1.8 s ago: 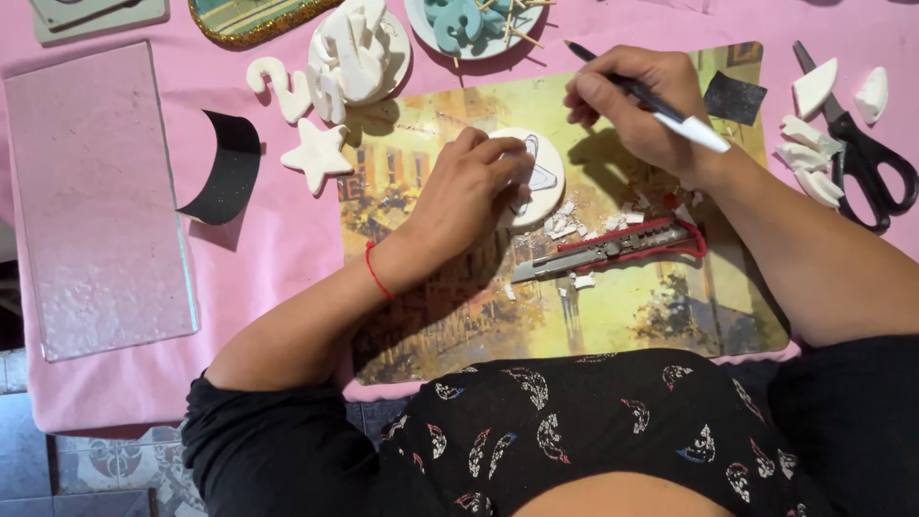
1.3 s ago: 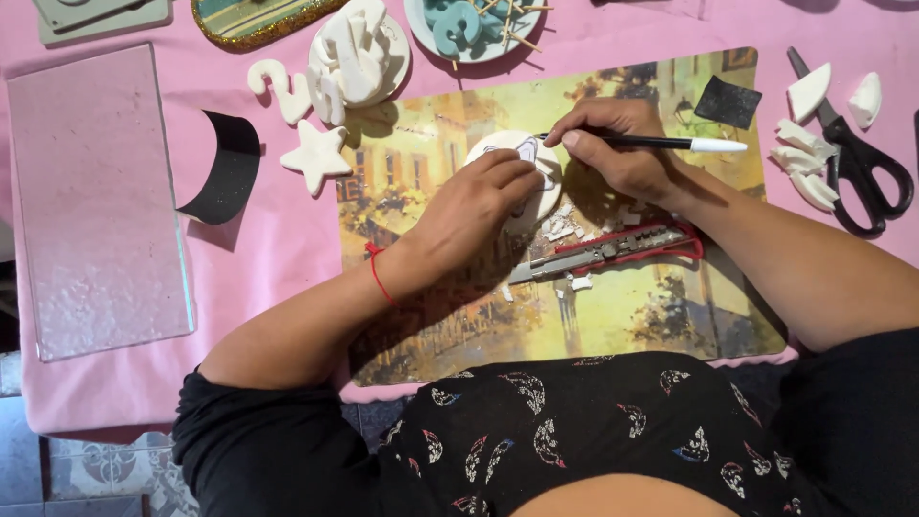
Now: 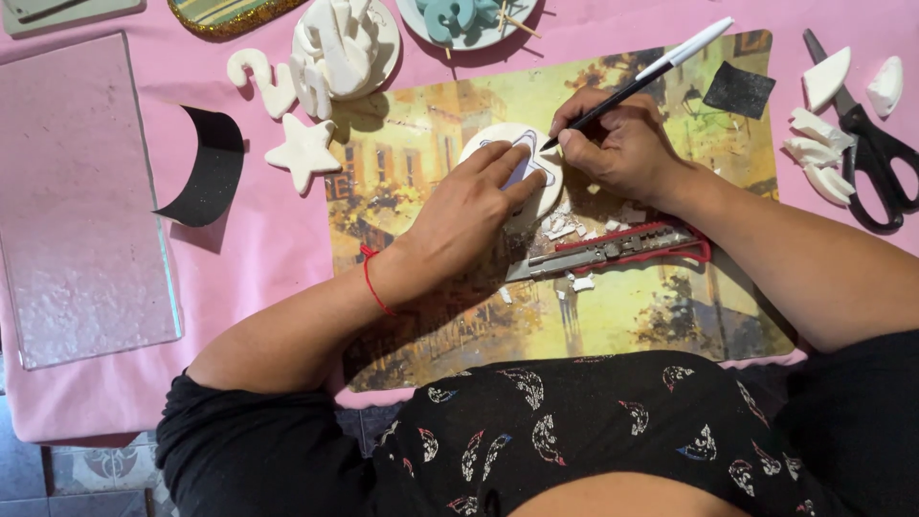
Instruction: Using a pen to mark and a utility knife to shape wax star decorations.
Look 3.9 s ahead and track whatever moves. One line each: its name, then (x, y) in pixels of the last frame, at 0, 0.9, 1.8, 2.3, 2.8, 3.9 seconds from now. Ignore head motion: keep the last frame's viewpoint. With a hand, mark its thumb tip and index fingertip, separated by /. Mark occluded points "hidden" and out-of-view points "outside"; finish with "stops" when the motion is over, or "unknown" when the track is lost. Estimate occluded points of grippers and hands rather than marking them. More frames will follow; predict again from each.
black pen with white cap: (638, 83) (673, 98) (598, 169) (654, 139) (635, 83) (610, 97)
left hand: (512, 200)/(538, 168) (514, 207)/(543, 166) (507, 187)/(517, 182) (515, 197)/(519, 183) (506, 197)/(530, 182) (510, 202)/(529, 183)
right hand: (567, 138)/(558, 135) (585, 117)/(568, 111) (537, 163)/(533, 153) (585, 126)/(564, 103) (570, 135)/(559, 133) (550, 147)/(546, 147)

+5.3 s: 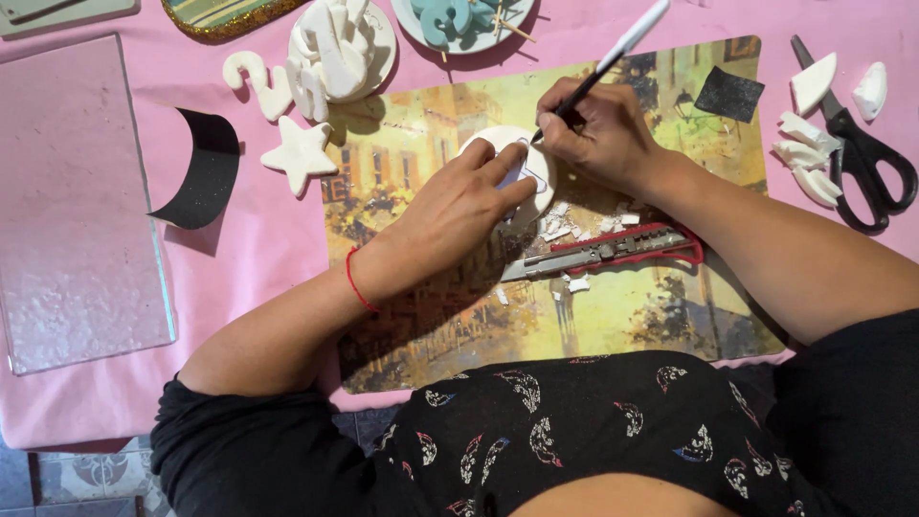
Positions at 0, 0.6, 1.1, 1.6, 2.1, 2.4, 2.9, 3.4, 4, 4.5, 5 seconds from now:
black pen with white cap: (600, 69) (605, 84) (606, 90) (608, 93) (611, 94) (606, 113) (614, 145) (631, 137) (610, 157) (613, 138) (611, 103)
right hand: (546, 121)/(543, 124) (542, 123)/(541, 123) (543, 127)/(537, 122) (550, 131)/(543, 130) (541, 141)/(543, 143) (539, 148)/(536, 148) (548, 163)/(551, 166) (559, 167)/(561, 174) (537, 186)/(536, 189) (544, 177)/(544, 179) (559, 158)/(558, 170)

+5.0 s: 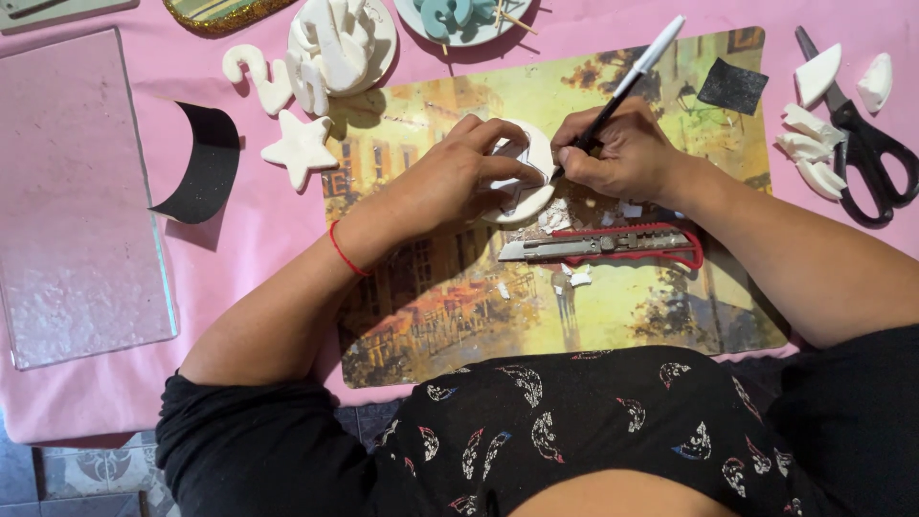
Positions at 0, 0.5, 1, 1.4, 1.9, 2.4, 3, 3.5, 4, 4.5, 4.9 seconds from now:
black pen with white cap: (617, 98) (614, 87) (608, 169) (597, 164) (594, 161) (594, 169) (591, 170) (588, 167) (564, 165) stops
left hand: (509, 200)/(531, 178) (504, 200)/(534, 183) (513, 207)/(529, 177) (510, 204)/(523, 179) (510, 203)/(526, 177) (510, 202)/(525, 175) (509, 202)/(525, 176) (509, 200)/(525, 174) (502, 197)/(533, 177) (508, 207)/(527, 131) (505, 181)/(502, 139)
right hand: (564, 152)/(563, 164) (566, 150)/(560, 162) (542, 185)/(540, 185) (538, 184)/(533, 182) (533, 188)/(530, 183) (530, 196)/(522, 195) (530, 200)/(524, 199) (528, 201)/(525, 199) (546, 179)/(570, 156) (549, 181)/(564, 159) (549, 176)/(560, 152)

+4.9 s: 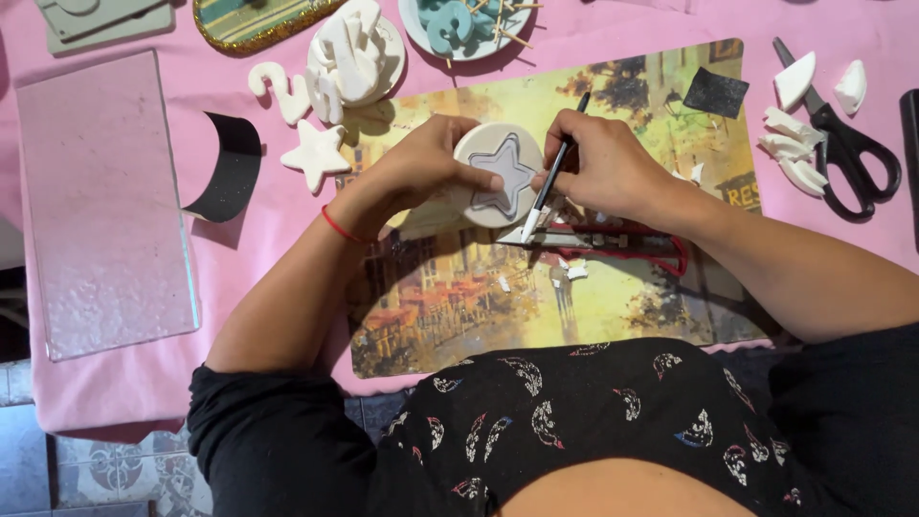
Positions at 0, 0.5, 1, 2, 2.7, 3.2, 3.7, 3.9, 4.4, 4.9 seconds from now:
black pen with white cap: (554, 168) (604, 147) (617, 150) (617, 150) (564, 127) (629, 106) (611, 118) (611, 121) (609, 123) (632, 118)
round white wax disc: (497, 174) (508, 144) (515, 154) (519, 151) (510, 152) stops
paper star template: (498, 175) (509, 149) (513, 159) (521, 162) (513, 152) stops
left hand: (500, 189)/(497, 152) (517, 167)/(504, 110) (516, 174)/(500, 132) (523, 165)/(467, 83) (496, 181)/(532, 151) (504, 197)/(533, 151) (500, 183)/(532, 148) (506, 201)/(533, 152) (502, 198)/(531, 157) (519, 176)/(526, 157)
right hand: (542, 185)/(552, 162) (550, 163)/(591, 124) (547, 145)/(598, 136) (551, 139)/(598, 138) (520, 128)/(550, 122) (573, 84)/(603, 100) (555, 108)/(593, 119) (557, 110)/(593, 120) (554, 115)/(595, 122) (579, 83)/(583, 114)

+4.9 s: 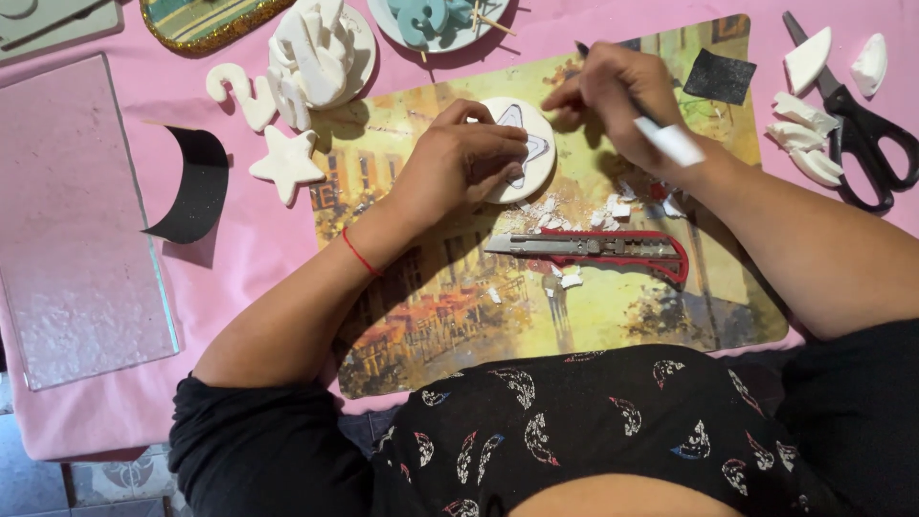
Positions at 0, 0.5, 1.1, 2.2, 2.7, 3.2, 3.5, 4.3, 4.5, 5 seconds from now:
black pen with white cap: (638, 108) (627, 100) (619, 98) (650, 67) (625, 65) (623, 141) (617, 139) (612, 127) (613, 127) (616, 136)
right hand: (578, 70)/(583, 104) (558, 153)/(550, 150) (550, 149)/(546, 147) (580, 118)/(574, 132) (574, 113)/(567, 125) (549, 157)/(549, 157) (546, 166)/(545, 172) (542, 166)/(541, 176) (544, 169)/(544, 175) (540, 176)/(537, 182)

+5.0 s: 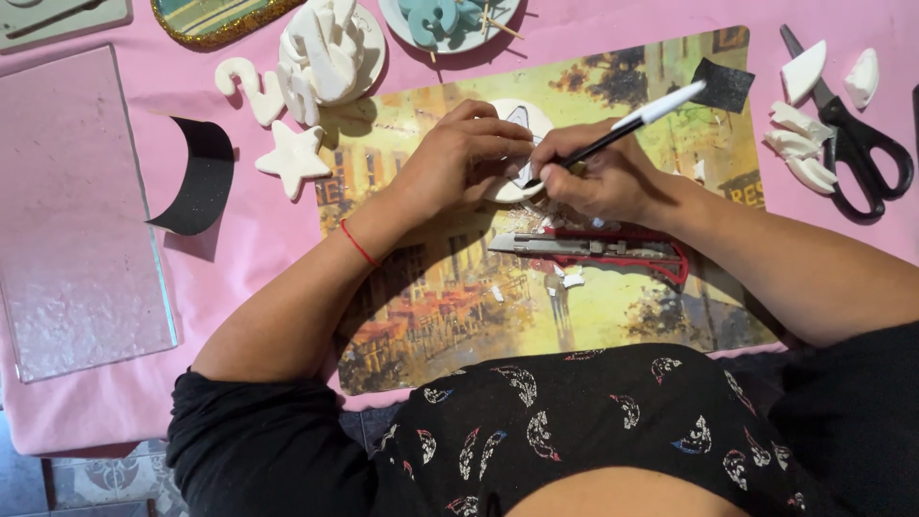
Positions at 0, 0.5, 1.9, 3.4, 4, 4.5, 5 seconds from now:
black pen with white cap: (613, 135) (600, 137) (586, 137) (566, 141) (524, 119) (509, 125) (618, 169)
round white wax disc: (508, 149) (508, 149) (508, 149) (504, 145) (487, 155) (482, 172) (482, 174)
paper star template: (513, 148) (511, 147) (508, 146) (510, 143) (483, 146) (486, 156) (484, 171)
left hand: (515, 166)/(532, 150) (513, 166)/(529, 148) (503, 161)/(517, 151) (503, 165)/(525, 139) (466, 180)/(431, 139) (478, 189)/(496, 179) (493, 196)/(494, 167)
right hand: (539, 173)/(535, 180) (533, 170)/(536, 175) (517, 164)/(518, 166) (530, 156)/(556, 119) (503, 131)/(511, 103) (500, 150)/(493, 118) (526, 177)/(516, 178)

